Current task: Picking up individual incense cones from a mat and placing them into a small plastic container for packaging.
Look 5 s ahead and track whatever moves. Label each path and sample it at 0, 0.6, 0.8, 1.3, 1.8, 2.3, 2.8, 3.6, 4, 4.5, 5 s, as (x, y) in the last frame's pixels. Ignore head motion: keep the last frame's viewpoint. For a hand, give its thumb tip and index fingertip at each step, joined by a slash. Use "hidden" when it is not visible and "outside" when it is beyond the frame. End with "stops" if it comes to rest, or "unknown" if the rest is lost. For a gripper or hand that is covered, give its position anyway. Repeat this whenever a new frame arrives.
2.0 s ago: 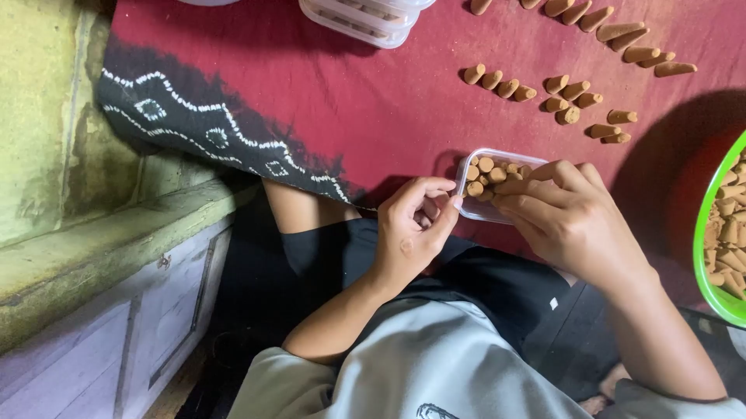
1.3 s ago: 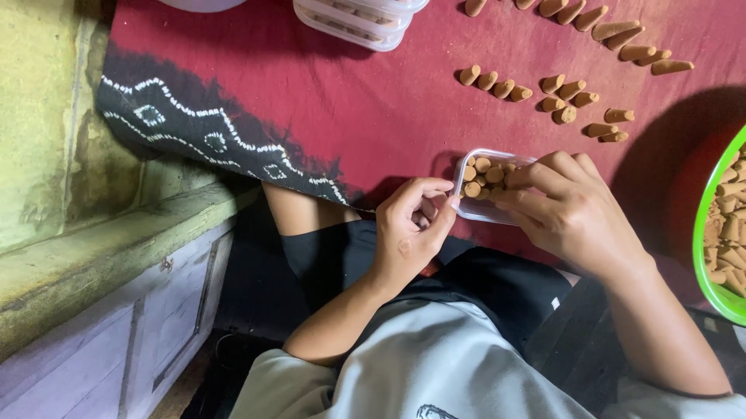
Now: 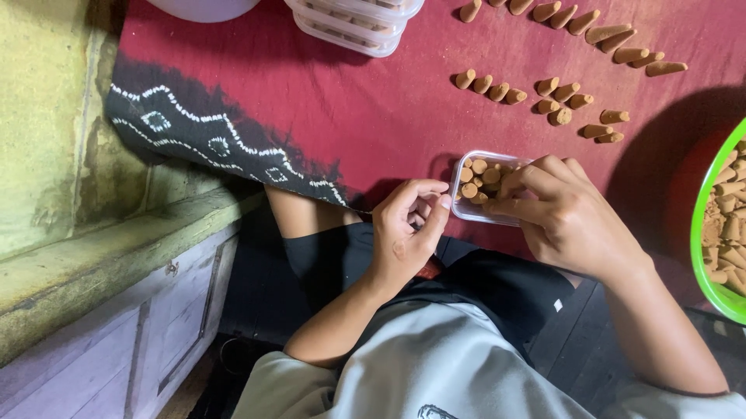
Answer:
brown incense cone: (497, 2) (497, 2) (497, 2) (497, 2) (497, 2) (497, 2) (509, 13) (544, 234) stops
left hand: (447, 201)/(447, 192) (439, 189)/(440, 179) (439, 177)/(442, 164) (467, 122)/(465, 99) (470, 78)/(474, 54) (459, 63)/(473, 32) (457, 83)/(461, 55) (534, 238)/(540, 213) (534, 249)/(537, 223) (530, 244)/(534, 221) (529, 242)/(538, 221)
right hand: (523, 206)/(480, 207) (556, 193)/(525, 186) (558, 189)/(533, 180) (558, 123)/(555, 115) (510, 82)/(520, 66) (519, 7)/outside (526, 19)/(527, 13) (551, 241)/(558, 231) (546, 244)/(552, 234) (547, 245)/(553, 232) (554, 244)/(556, 232)

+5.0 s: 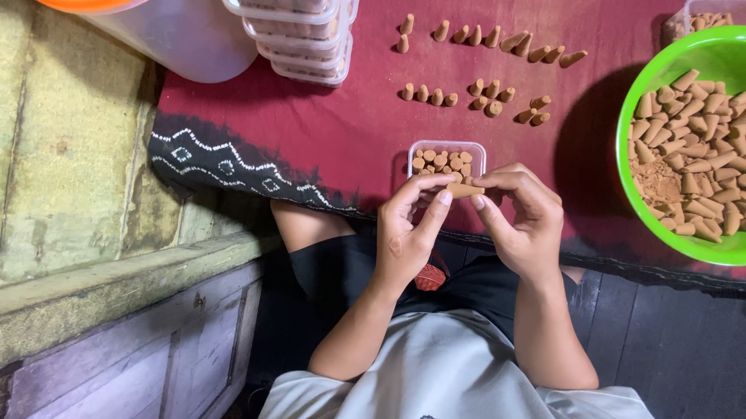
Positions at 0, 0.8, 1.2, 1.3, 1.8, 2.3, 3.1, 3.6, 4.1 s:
brown incense cone: (465, 190) (468, 191) (471, 193) (467, 191) (460, 177) (453, 175) (443, 158) stops
left hand: (450, 191)/(456, 175) (453, 190)/(462, 175) (456, 184)/(466, 171) (452, 183)/(462, 170) (459, 181)/(456, 168) (449, 176)/(446, 163) (395, 151)/(399, 146) stops
right hand: (473, 191)/(474, 182) (474, 197)/(476, 184) (476, 200)/(479, 186) (468, 203)/(476, 186) (465, 188)/(470, 177) (460, 186)/(465, 170) (447, 164)/(451, 154) (462, 165)/(463, 156) (468, 168)/(453, 157)

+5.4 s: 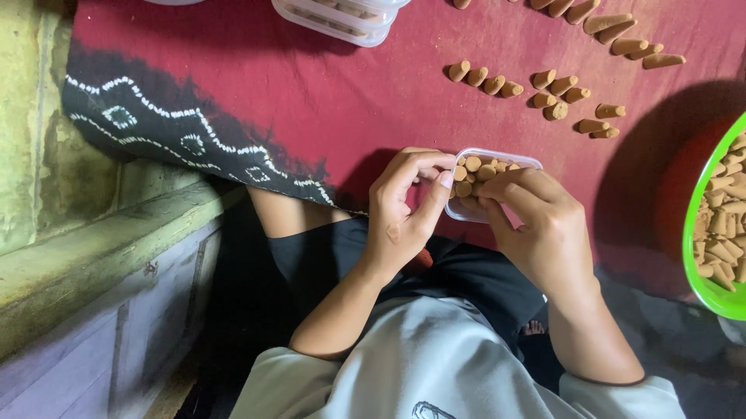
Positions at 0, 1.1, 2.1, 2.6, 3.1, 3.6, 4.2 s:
right hand: (488, 193)/(481, 197) (488, 194)/(486, 188) (483, 198)/(482, 190) (463, 203)/(472, 189) (460, 201)/(465, 187) (462, 199)/(468, 190) (472, 201)/(477, 193)

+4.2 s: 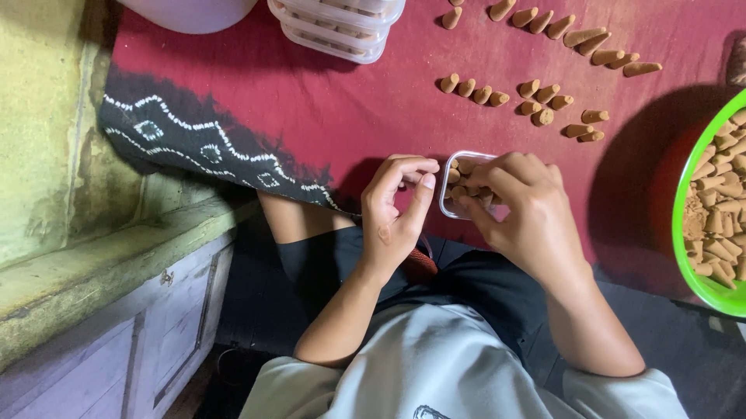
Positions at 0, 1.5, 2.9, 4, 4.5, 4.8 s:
brown incense cone: (449, 84) (449, 84) (453, 84) (531, 187) (514, 203) (502, 214)
left hand: (431, 174)/(438, 168) (445, 151)/(447, 135) (427, 82)/(442, 56) (435, 184)/(443, 168) (444, 198)/(455, 186) (445, 197)/(456, 185)
right hand: (467, 199)/(471, 192) (496, 168)/(501, 161) (453, 91)/(461, 72) (529, 193)/(542, 191) (512, 214)/(512, 198) (502, 224)/(505, 210)

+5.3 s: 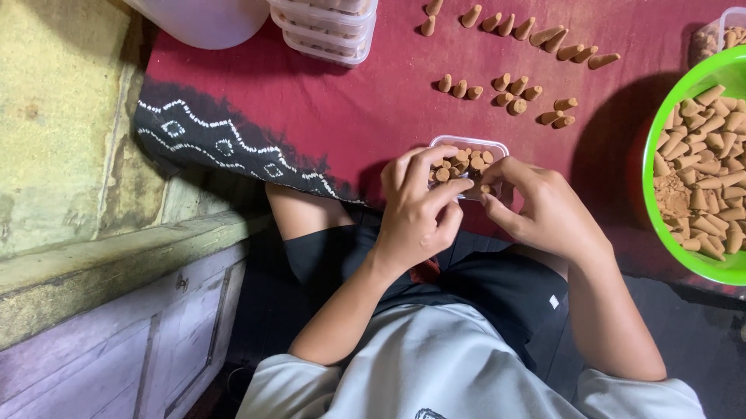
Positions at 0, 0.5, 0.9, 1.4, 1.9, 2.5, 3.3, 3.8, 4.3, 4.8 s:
brown incense cone: (485, 189) (491, 185) (491, 181) (485, 169) (467, 170) (464, 174) hidden hidden hidden hidden
left hand: (449, 195)/(469, 187) (467, 211)/(472, 193) (471, 211)/(471, 194) (472, 209)/(470, 196) (470, 208)/(470, 192) (470, 207)/(466, 194) (447, 192)/(455, 180) (438, 184)/(447, 172) (428, 162)/(436, 142) (425, 101)/(432, 81)
right hand: (484, 201)/(485, 186) (489, 200)/(488, 186) (495, 193)/(493, 181) (484, 177)/(483, 166) (475, 181)/(478, 170) (477, 184)/(473, 178) (498, 173)/(489, 169) (490, 181)/(488, 183) (488, 170)/(479, 164) (493, 107)/(492, 103)

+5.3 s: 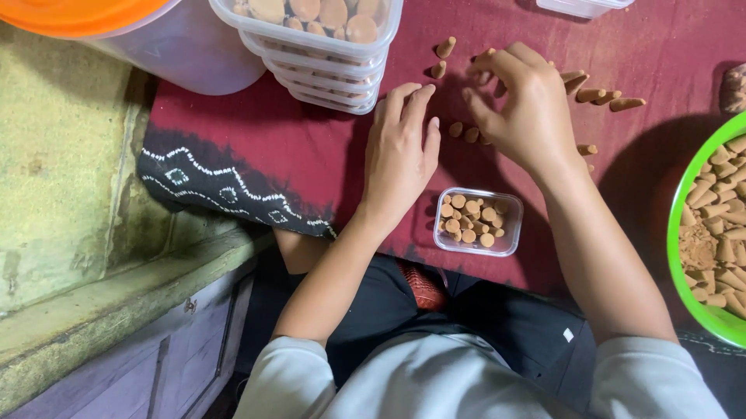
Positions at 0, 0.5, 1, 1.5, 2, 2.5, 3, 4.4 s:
brown incense cone: (437, 70) (440, 71) (477, 150) (486, 233) (493, 225) (492, 224) (507, 265) (482, 262)
left hand: (431, 119)/(432, 90) (424, 128)/(426, 104) (426, 169)/(433, 150) (472, 242)/(480, 232) (462, 240)/(478, 232) (439, 230)/(451, 222) (489, 274)/(496, 266) (476, 264)/(491, 260)
right hand: (469, 91)/(472, 77) (444, 71)/(441, 61) (483, 140)/(482, 144) (500, 228)/(499, 218) (501, 238)/(499, 217) (491, 230)/(493, 218) (508, 263)/(527, 250) (477, 272)/(490, 264)

